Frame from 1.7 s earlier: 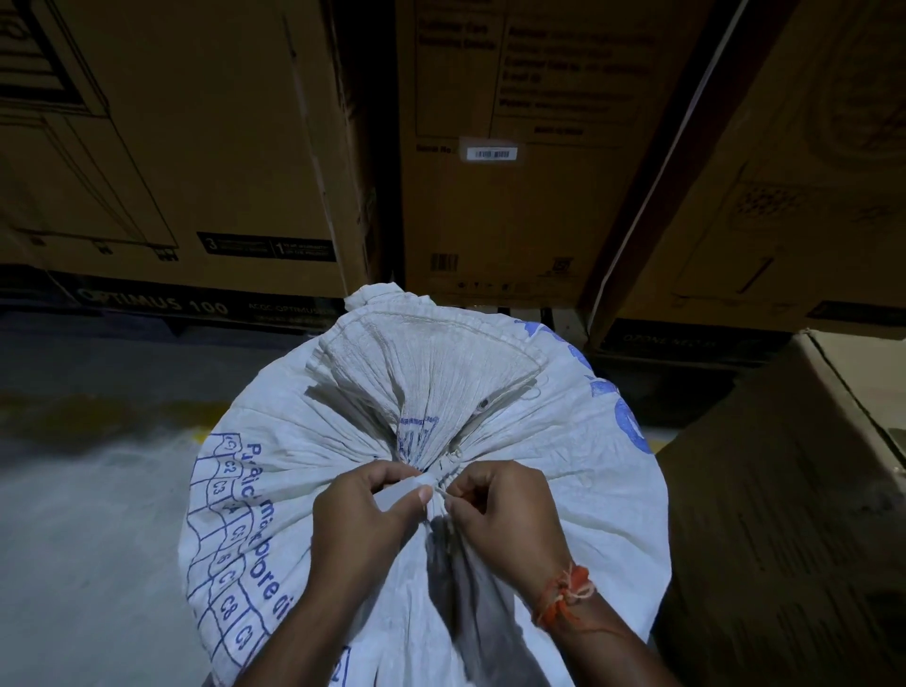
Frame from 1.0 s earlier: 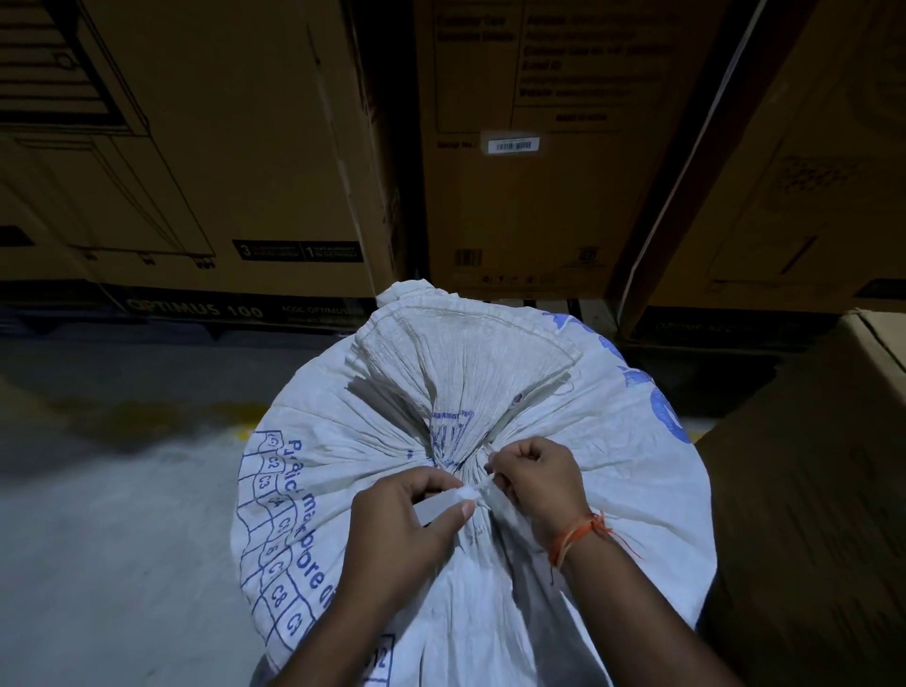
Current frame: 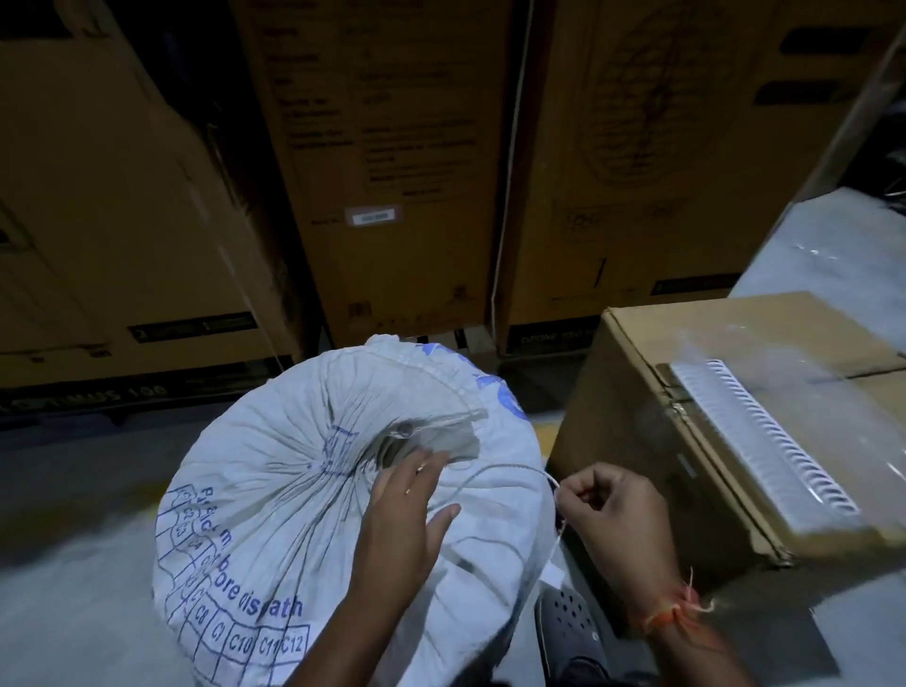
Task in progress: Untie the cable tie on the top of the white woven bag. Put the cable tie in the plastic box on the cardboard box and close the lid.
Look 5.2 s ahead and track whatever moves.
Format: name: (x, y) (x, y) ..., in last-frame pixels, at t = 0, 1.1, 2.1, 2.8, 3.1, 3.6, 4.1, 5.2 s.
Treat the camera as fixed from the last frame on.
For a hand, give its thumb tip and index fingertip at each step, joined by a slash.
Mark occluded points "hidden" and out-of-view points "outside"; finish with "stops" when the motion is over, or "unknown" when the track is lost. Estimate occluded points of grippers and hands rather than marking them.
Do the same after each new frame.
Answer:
white woven bag: (354, 513) (467, 406) stops
white cable tie: (545, 479) (834, 343) (809, 419) (817, 420) (817, 420) (817, 420) (817, 420) hidden
clear plastic lid: (835, 418) (835, 418) (835, 418) (868, 437) (865, 458) outside (865, 351) (774, 428)
left hand: (452, 508)/(446, 458) (766, 369)/(744, 353) (780, 366)/(770, 359) (797, 355)/(800, 355) (785, 364)/(805, 371) (841, 314)/(865, 302) (790, 236)/(748, 253) (701, 326)/(732, 308)
right hand: (561, 498)/(563, 509) (860, 365)/(864, 367) (883, 396)/(875, 394) outside outside outside outside (889, 501)/outside

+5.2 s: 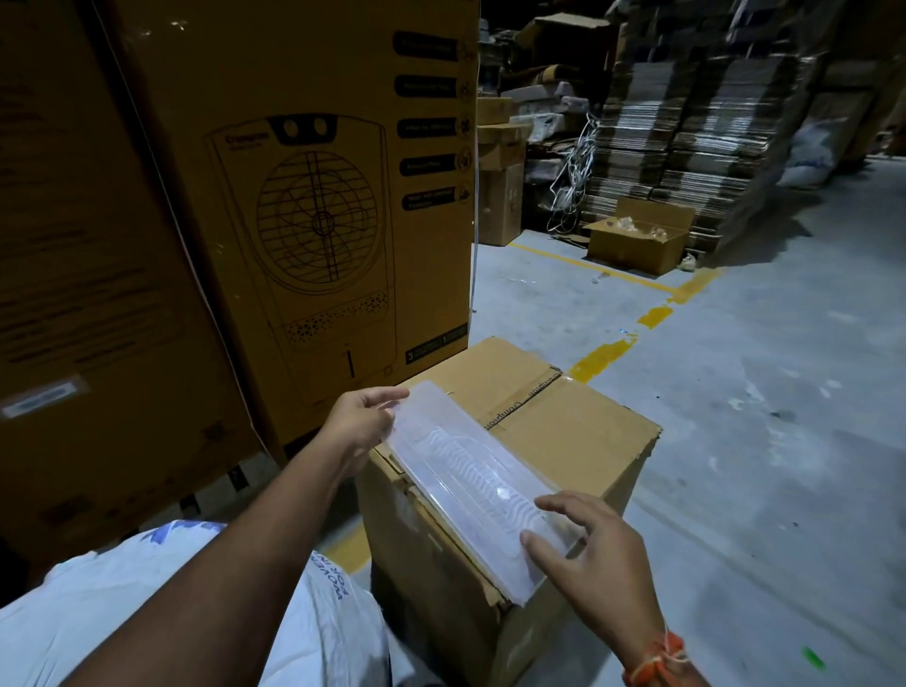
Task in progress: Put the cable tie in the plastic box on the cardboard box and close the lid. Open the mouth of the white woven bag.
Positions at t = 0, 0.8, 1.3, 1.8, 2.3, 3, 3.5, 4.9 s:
white woven bag: (184, 616) (184, 616) (184, 616) (184, 616) (184, 616) (184, 616) outside outside
clear plastic box with white wavy insert: (474, 503) (475, 483) (475, 485) (478, 485) (463, 468) stops
clear plastic lid: (474, 484) (478, 469) (477, 471) (480, 471) (457, 451) stops
left hand: (389, 425)/(408, 399) (424, 412)/(421, 392) (420, 418)/(416, 400) (425, 416)/(419, 395) (292, 541)/(291, 523) outside outside outside
right hand: (522, 537)/(533, 502) (494, 541)/(520, 484) (493, 538)/(517, 479) (493, 535)/(520, 478) (359, 622)/(364, 574) outside outside outside

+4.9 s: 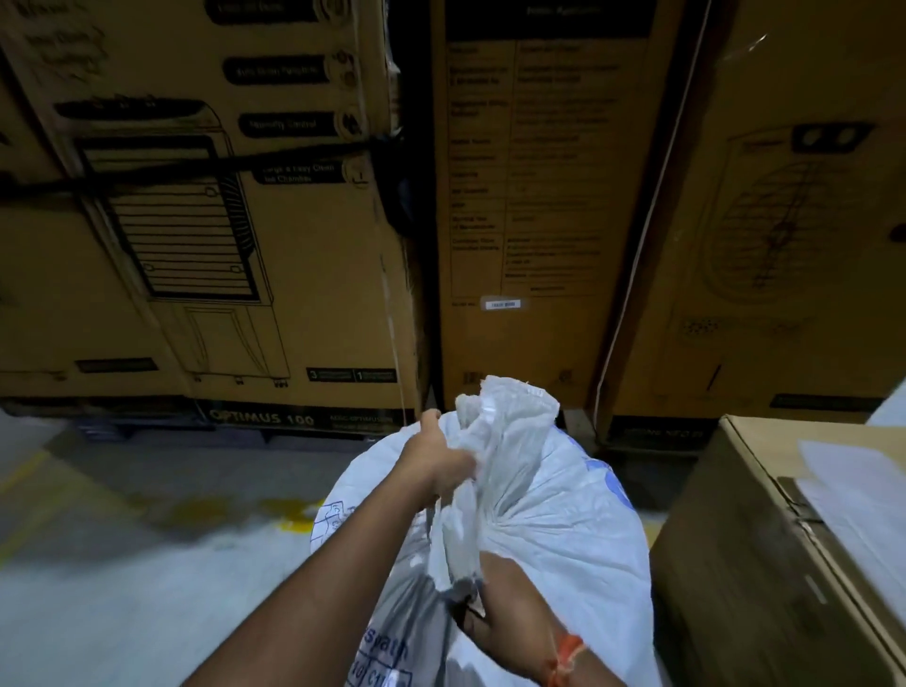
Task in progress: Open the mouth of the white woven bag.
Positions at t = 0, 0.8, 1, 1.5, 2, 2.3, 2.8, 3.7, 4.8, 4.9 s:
white woven bag: (488, 538) (477, 557) (480, 563) (485, 565) (485, 573) (479, 576) (484, 532) (476, 531) (480, 568) (480, 557)
left hand: (480, 457)/(441, 410) (409, 507)/(465, 487) (388, 512)/(448, 501) (385, 468)/(375, 452) (345, 526)/(321, 506) (390, 533)/(412, 500) (428, 453)/(441, 417) (469, 532)/(417, 478) (397, 597)/(374, 536) (412, 539)/(383, 487)
right hand: (448, 588)/(438, 586) (544, 528)/(522, 493) (547, 504)/(551, 501) (581, 498)/(584, 467) (615, 588)/(609, 523) (590, 588)/(577, 541) (557, 506)/(541, 484) (497, 545)/(521, 462) (571, 602)/(565, 550) (545, 561)/(549, 523)

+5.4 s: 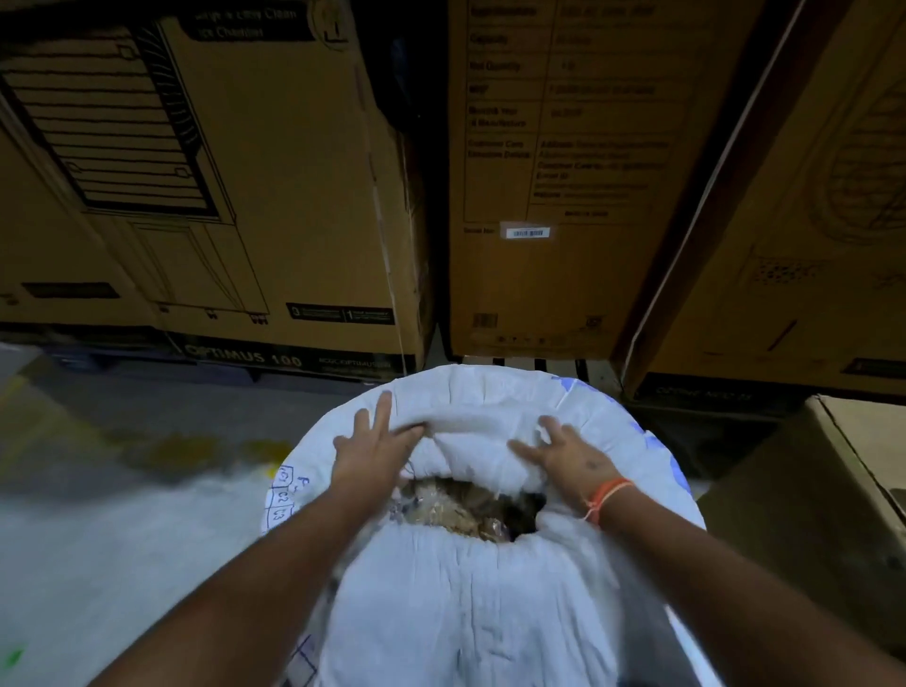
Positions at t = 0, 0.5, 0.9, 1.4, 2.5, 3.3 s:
white woven bag: (481, 531) (485, 528) (482, 558) (478, 590) (497, 517) (494, 665)
left hand: (401, 474)/(425, 417) (388, 412)/(372, 370) (437, 537)/(395, 518) (346, 561)/(321, 484) (424, 375)/(441, 352) (413, 512)/(431, 474)
right hand: (553, 470)/(510, 434) (619, 462)/(609, 408) (458, 617)/(471, 521) outside (644, 608)/(613, 524) outside/(625, 589)

